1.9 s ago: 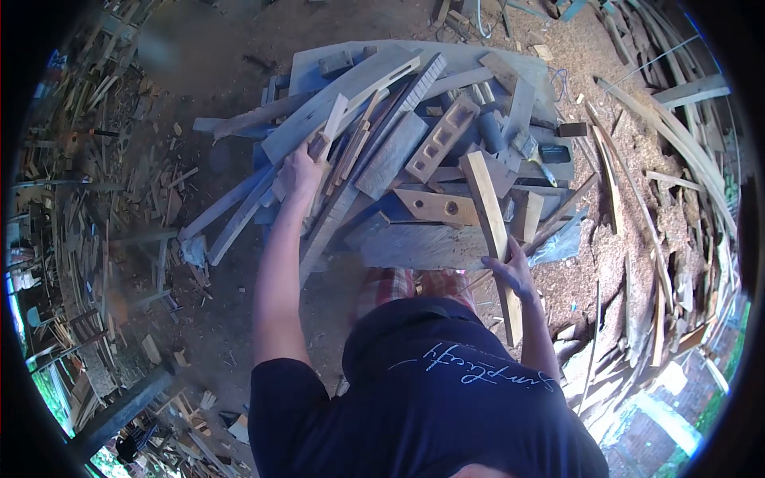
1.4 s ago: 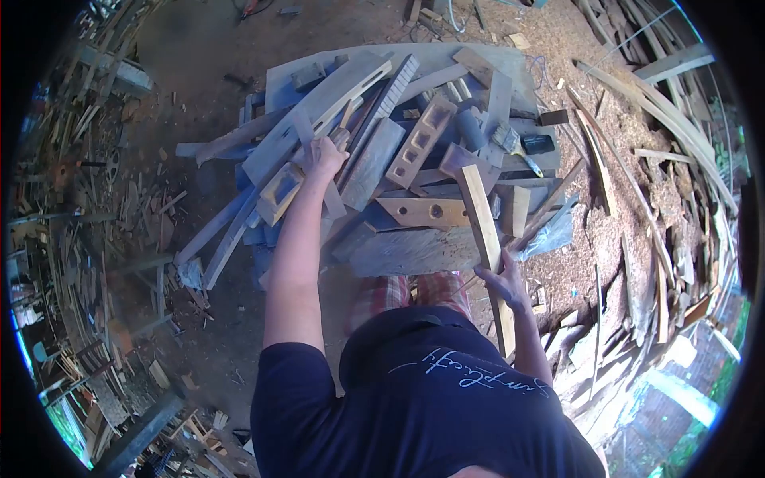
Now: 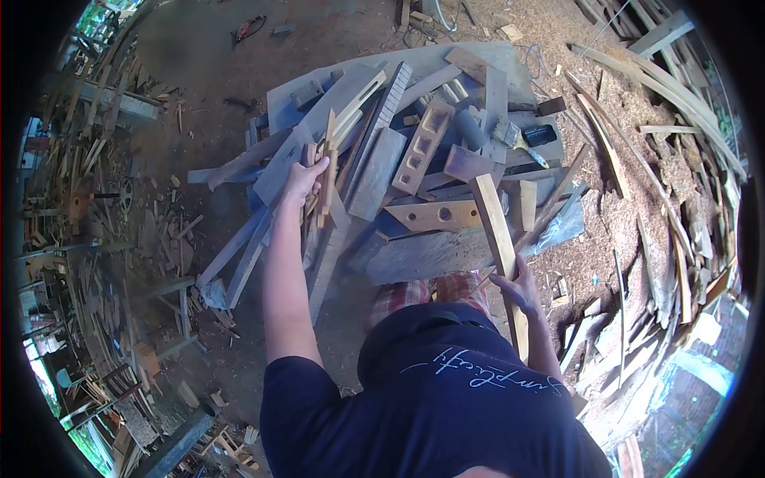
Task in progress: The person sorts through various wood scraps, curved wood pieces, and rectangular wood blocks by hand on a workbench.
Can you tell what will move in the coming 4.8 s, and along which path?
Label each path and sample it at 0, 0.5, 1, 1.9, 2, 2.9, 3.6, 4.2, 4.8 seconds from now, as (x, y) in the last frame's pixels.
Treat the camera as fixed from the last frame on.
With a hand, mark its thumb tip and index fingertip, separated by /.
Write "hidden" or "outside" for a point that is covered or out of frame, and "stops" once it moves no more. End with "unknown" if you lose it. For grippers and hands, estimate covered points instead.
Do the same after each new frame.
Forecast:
long curved wood piece: (506, 261) (503, 258) (535, 266) (571, 279) (558, 279) (516, 232) (468, 217) (569, 232) (562, 204)
small hammer: (311, 167) (349, 211) (494, 248) (492, 232) (488, 229) (437, 183) (404, 200) (404, 214) (416, 219)
bunch of thin wood strips: (327, 167) (352, 166) stops
left hand: (329, 160)/(325, 167) (362, 211)/(348, 203) (511, 259)/(506, 245) (511, 236)/(504, 231) (510, 234)/(502, 229) (459, 174)/(449, 187) (425, 190)/(420, 193) (424, 198)/(417, 208) (436, 204)/(427, 210)
right hand: (492, 278)/(503, 261) (492, 281)/(503, 265) (519, 285)/(528, 280) (539, 314)/(558, 288) (527, 309)/(546, 288) (503, 273)/(531, 243) (471, 262)/(494, 221) (551, 232)/(568, 224) (553, 209)/(566, 210)

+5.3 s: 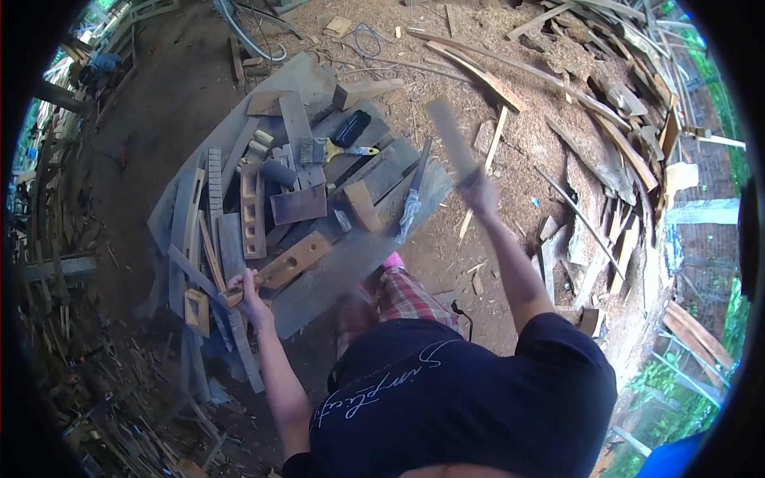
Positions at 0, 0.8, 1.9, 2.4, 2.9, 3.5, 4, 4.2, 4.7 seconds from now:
long curved wood piece: (465, 165) (432, 208) (399, 209) (368, 234) (376, 218) (359, 198) (334, 220) (316, 236) (350, 215)
small hammer: (243, 290) (243, 295) (256, 268) (295, 248) (304, 239) (295, 246) (283, 253) (252, 267) (265, 270)
long thin brown stick: (485, 167) (459, 172) (459, 172) hidden hidden hidden hidden hidden hidden
left hand: (245, 273)/(244, 278) (244, 276)/(243, 281) (263, 247)/(262, 257) (307, 237)/(298, 243) (311, 236)/(301, 235) (301, 231)/(293, 234) (288, 244)/(279, 245) (256, 251)/(255, 255) (266, 250)/(271, 258)
right hand: (455, 185)/(475, 174) (434, 226)/(446, 209) (393, 232)/(407, 209) (378, 266)/(371, 232) (376, 259)/(374, 221) (361, 248)/(362, 192) (342, 270)/(335, 228) (324, 269)/(328, 227) (360, 248)/(361, 212)

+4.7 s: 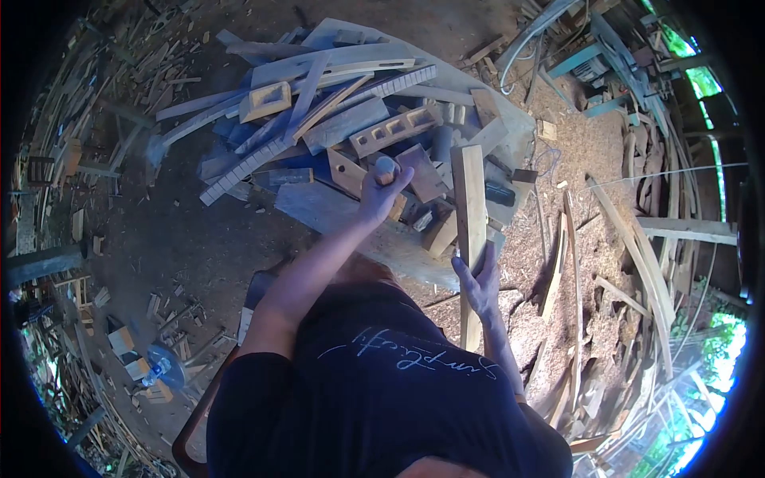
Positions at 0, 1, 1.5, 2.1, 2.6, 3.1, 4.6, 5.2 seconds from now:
long curved wood piece: (473, 239) (488, 266) (497, 259) (475, 265) (459, 259) (509, 261) (488, 219) (466, 236)
small hammer: (385, 174) (430, 233) (415, 229) (355, 194) (356, 191) (435, 230) (376, 169) (413, 186)
left hand: (409, 170)/(399, 176) (446, 232)/(439, 228) (437, 225)/(426, 225) (363, 201)/(372, 172) (375, 198)/(375, 172) (439, 242)/(450, 229) (405, 161)/(395, 166) (434, 186)/(425, 183)
right hand: (453, 260)/(475, 246) (464, 295)/(490, 269) (470, 289)/(496, 266) (457, 290)/(478, 273) (440, 278)/(464, 266) (479, 277)/(499, 265) (468, 245)/(487, 229) (459, 266)/(480, 246)

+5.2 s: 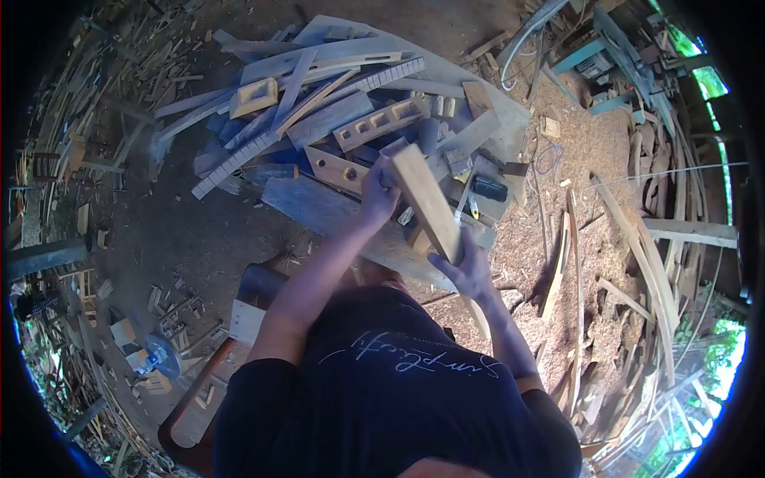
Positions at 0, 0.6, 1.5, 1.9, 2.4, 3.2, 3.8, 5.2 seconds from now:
long curved wood piece: (442, 229) (467, 245) (423, 205) (389, 147) (386, 150) (337, 125) (345, 137) (424, 221)
small hammer: (386, 177) (420, 213) (316, 156) (324, 149) (323, 143) (306, 155) (294, 149) (346, 169)
left hand: (408, 177)/(399, 173) (428, 217)/(429, 209) (330, 149)/(319, 143) (344, 149)/(335, 143) (344, 128)/(331, 126) (328, 144)/(316, 128) (309, 143)/(300, 134) (365, 162)/(360, 148)
right hand: (434, 261)/(457, 240) (445, 268)/(465, 245) (408, 231)/(436, 204) (377, 193)/(409, 146) (377, 176)/(400, 146) (336, 171)/(357, 111) (343, 173)/(357, 127) (404, 240)/(430, 196)

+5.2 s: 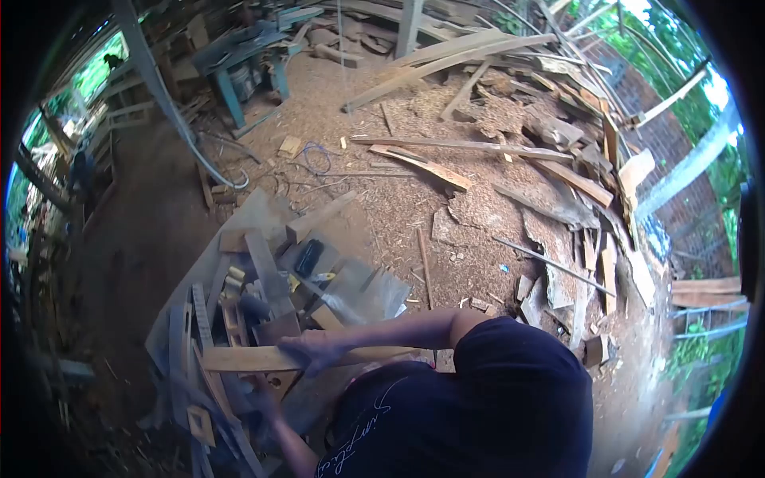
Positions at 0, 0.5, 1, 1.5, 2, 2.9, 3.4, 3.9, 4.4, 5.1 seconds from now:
long curved wood piece: (299, 357) (303, 366) (315, 349) (336, 339) (329, 333) (302, 349) (254, 371) (235, 369) (220, 355) (226, 369)
small hammer: (263, 388) (266, 384) (270, 379) (274, 375) (279, 373) (289, 371) (256, 379) (247, 386) (239, 388) (239, 386)
left hand: (259, 373)/(249, 372) (287, 398)/(276, 389) (275, 369)/(254, 363) (283, 355)/(269, 351) (314, 354)/(300, 347) (295, 364)/(285, 357) (263, 371)/(253, 367) (250, 377)/(237, 367) stops
right hand: (309, 378)/(282, 346) (318, 385)/(286, 351) (330, 368)/(308, 341) (348, 359)/(331, 331) (360, 353)/(349, 323) (336, 366)/(307, 333) (285, 392)/(250, 356) (270, 378)/(236, 357) (250, 373)/(215, 348) (252, 376)/(221, 352)

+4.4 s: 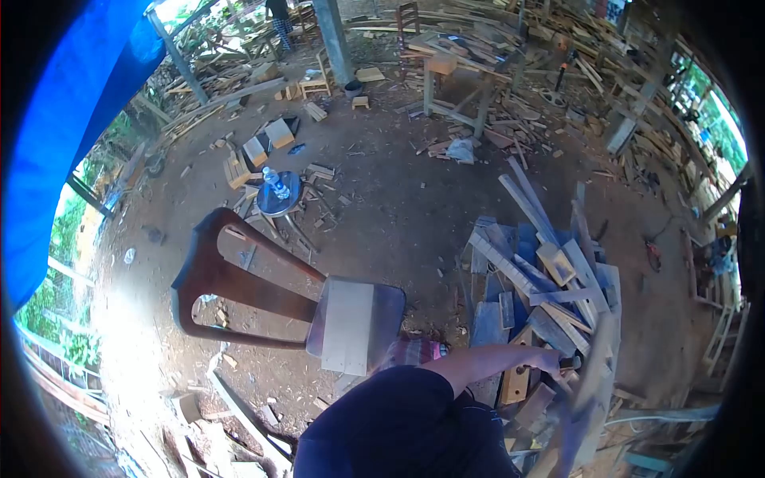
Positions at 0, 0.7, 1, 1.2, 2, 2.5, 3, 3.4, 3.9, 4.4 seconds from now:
long curved wood piece: (588, 400) (577, 383) (587, 391) (576, 392) (571, 392) (592, 377) (575, 391) (568, 401) (592, 392) (589, 396)
small hammer: (557, 363) (554, 359) (555, 364) (544, 362) (555, 356) (555, 355) (550, 341) (555, 335) (550, 350) (545, 355)
left hand: (555, 382)/(564, 372) (553, 378)/(564, 369) (552, 378)/(561, 370) (544, 373)/(552, 366) (557, 370)/(561, 363) (550, 368)/(561, 363) (550, 351)/(552, 343) (560, 346)/(558, 339) (556, 364)/(551, 358) (551, 363)/(548, 359)
right hand: (562, 407)/(591, 396) (557, 400)/(584, 389) (562, 398)/(589, 391) (558, 403)/(587, 390) (563, 390)/(586, 384) (575, 381)/(597, 376) (569, 385)/(582, 390) (559, 397)/(575, 405) (572, 396)/(596, 399) (566, 405)/(598, 396)

